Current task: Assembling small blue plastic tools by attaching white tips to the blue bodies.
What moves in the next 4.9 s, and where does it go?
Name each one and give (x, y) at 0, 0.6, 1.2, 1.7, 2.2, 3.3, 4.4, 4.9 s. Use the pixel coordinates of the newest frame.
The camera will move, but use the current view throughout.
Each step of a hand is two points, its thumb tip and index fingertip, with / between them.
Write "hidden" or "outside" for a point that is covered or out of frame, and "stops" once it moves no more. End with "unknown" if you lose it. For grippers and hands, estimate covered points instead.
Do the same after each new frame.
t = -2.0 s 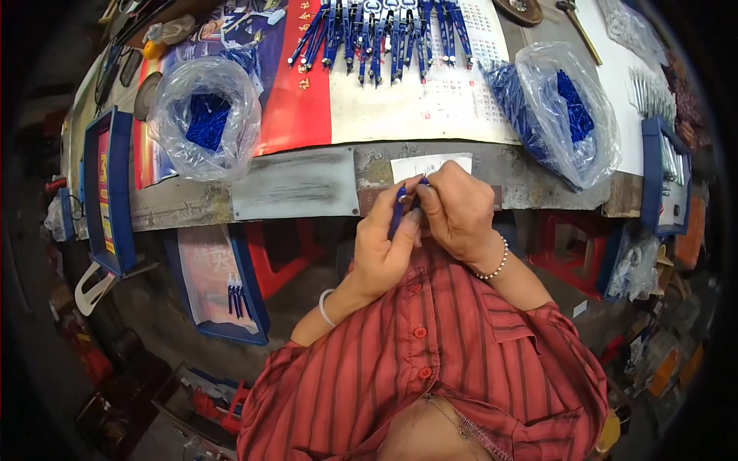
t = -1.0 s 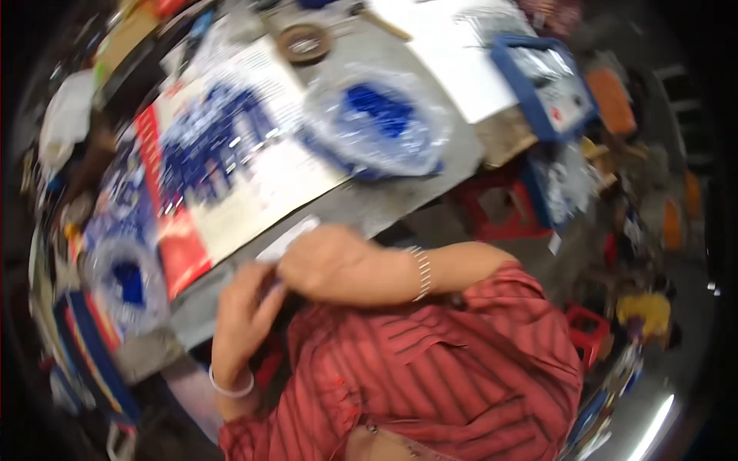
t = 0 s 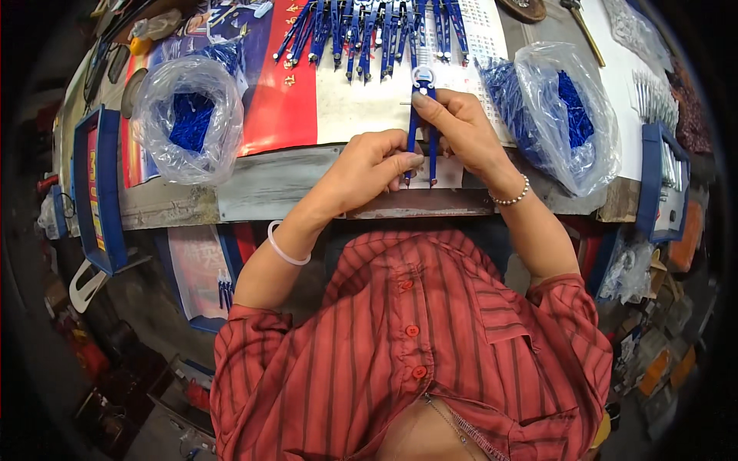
right hand: (413, 106)/(425, 123) (409, 102)/(409, 110) (409, 108)/(407, 112) (416, 98)/(415, 114) (412, 94)/(414, 111) (416, 97)/(420, 113) (416, 100)/(410, 105) (417, 100)/(410, 107)

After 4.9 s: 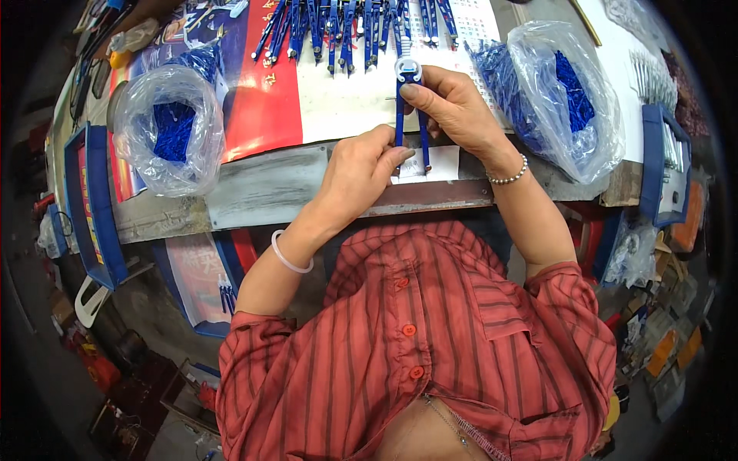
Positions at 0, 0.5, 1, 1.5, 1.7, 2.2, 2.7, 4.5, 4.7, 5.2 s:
blue drawing compass with white top: (411, 113) (410, 112) (410, 113) (402, 119) (418, 157) (433, 190) (434, 192) (429, 182) (425, 182) (393, 189)
left hand: (400, 149)/(396, 150) (403, 154)/(397, 149) (403, 153)/(395, 151) (400, 171)/(399, 172) (410, 215)/(411, 212) (428, 243)/(425, 244) (432, 205)/(425, 213) (414, 217)/(406, 220) (413, 219)/(403, 225) (379, 220)/(381, 218)
right hand: (404, 90)/(399, 98) (403, 90)/(395, 93) (403, 91)/(397, 95) (421, 132)/(414, 110) (432, 202)/(424, 182) (443, 232)/(434, 215) (447, 213)/(431, 222) (433, 222)/(411, 216) (431, 223)/(410, 217) (396, 231)/(384, 226)

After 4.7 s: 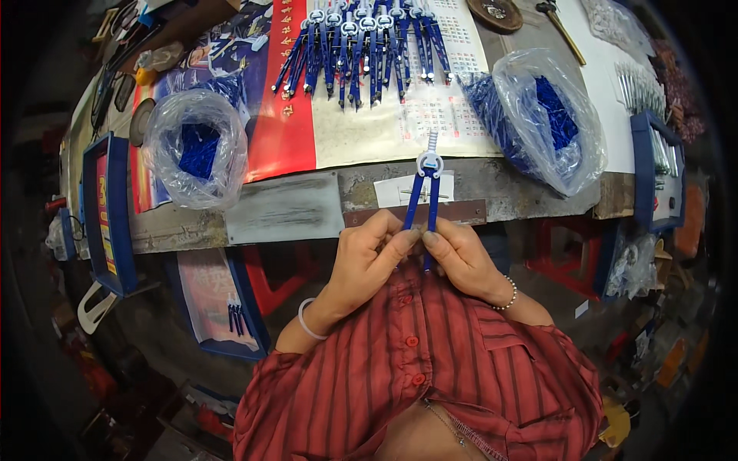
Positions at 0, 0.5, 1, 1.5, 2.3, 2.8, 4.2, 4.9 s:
blue drawing compass with white top: (423, 203) (397, 209) (285, 258) (221, 314) stops
blue drawing compass with white top: hidden hidden hidden hidden hidden hidden (413, 165) (408, 204)
left hand: (412, 234)/(404, 241) (382, 235)/(384, 234) (274, 282)/(266, 279) (219, 318)/(218, 319) (203, 306)/(200, 301) (283, 125)/(283, 111) (352, 199)/(364, 171) (405, 225)/(415, 201)
right hand: (427, 236)/(410, 234) (397, 244)/(387, 242) (330, 281)/(335, 267) (316, 289)/(318, 276) (328, 292)/(327, 275) (380, 269)/(381, 254) (453, 148)/(443, 146) (565, 113)/(564, 97)

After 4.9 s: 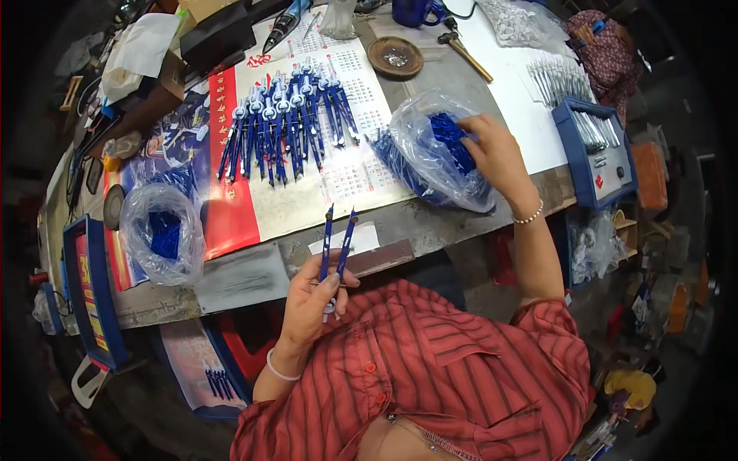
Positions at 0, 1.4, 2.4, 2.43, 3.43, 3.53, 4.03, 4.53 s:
blue drawing compass with white top: (336, 259) (321, 242) (327, 250) (327, 250) (329, 253) (328, 266) (273, 294) (273, 298)
left hand: (335, 277)/(342, 256) (335, 262)/(330, 234) (311, 255)/(331, 237) (310, 255)/(330, 237) (327, 267)/(340, 252) (301, 264)/(339, 260) (261, 299)/(278, 297) (264, 303)/(279, 303)
right hand: (468, 139)/(464, 124) (362, 247)/(359, 237) (348, 240)/(341, 242) (348, 241)/(340, 243) (337, 237)/(331, 237) (330, 234)/(330, 239) (175, 240)/(169, 233) (186, 220)/(182, 218)

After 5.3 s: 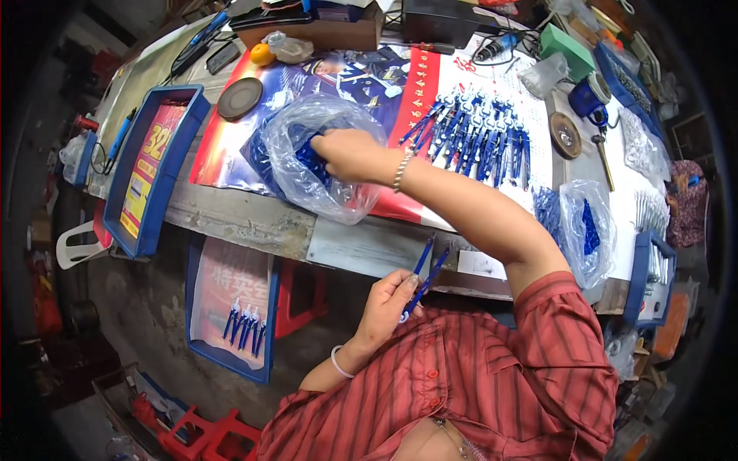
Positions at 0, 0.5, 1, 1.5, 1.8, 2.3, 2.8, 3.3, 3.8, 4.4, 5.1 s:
blue drawing compass with white top: (423, 279) (422, 279) (440, 258) (471, 264) (475, 263) (472, 269) (468, 271) (471, 269) (488, 276) (493, 285) (486, 279)
small blue plastic strip: hidden hidden (449, 265) (461, 274) (470, 269) (498, 260) (492, 266) (478, 274) hidden hidden hidden
left hand: (413, 279)/(421, 285) (412, 281)/(421, 287) (434, 267)/(438, 266) (455, 273)/(460, 270) (462, 272)/(465, 269) (470, 283)/(472, 273) (468, 283)/(472, 271) (466, 284)/(467, 269) (472, 285)/(476, 277) (479, 294)/(482, 298) (476, 285)/(478, 293)
right hand: (331, 162)/(327, 154) (338, 135)/(330, 115) (466, 251)/(468, 237) (475, 286)/(476, 269) (482, 283)/(480, 260) (494, 269)/(496, 259) (493, 262)/(493, 253) (482, 267)/(482, 262) (484, 274)/(484, 257) (495, 267)/(490, 279) (488, 260)/(482, 277)

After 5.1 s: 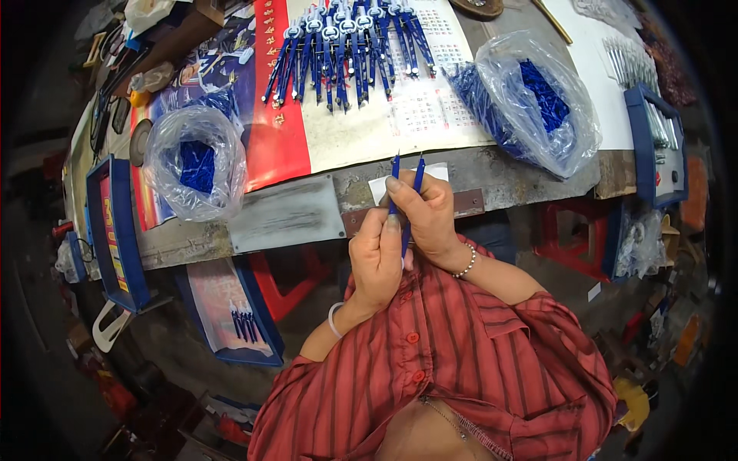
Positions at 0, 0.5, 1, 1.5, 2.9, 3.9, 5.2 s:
blue drawing compass with white top: (402, 207) (399, 206) (404, 212) (398, 200) (401, 197) (398, 196) (384, 197)
small blue plastic strip: hidden hidden hidden hidden hidden (429, 199) (404, 210)
left hand: (391, 220)/(403, 227) (386, 219)/(400, 220) (391, 221)/(405, 220) (382, 202)/(399, 203) (405, 211)/(405, 203) (382, 200)/(403, 197) (376, 203)/(386, 192)
right hand: (393, 185)/(396, 207) (387, 197)/(388, 208) (399, 163)/(390, 188) (554, 140)/(546, 128) (564, 86)/(560, 78) (435, 172)/(441, 173) (412, 202)/(415, 189)

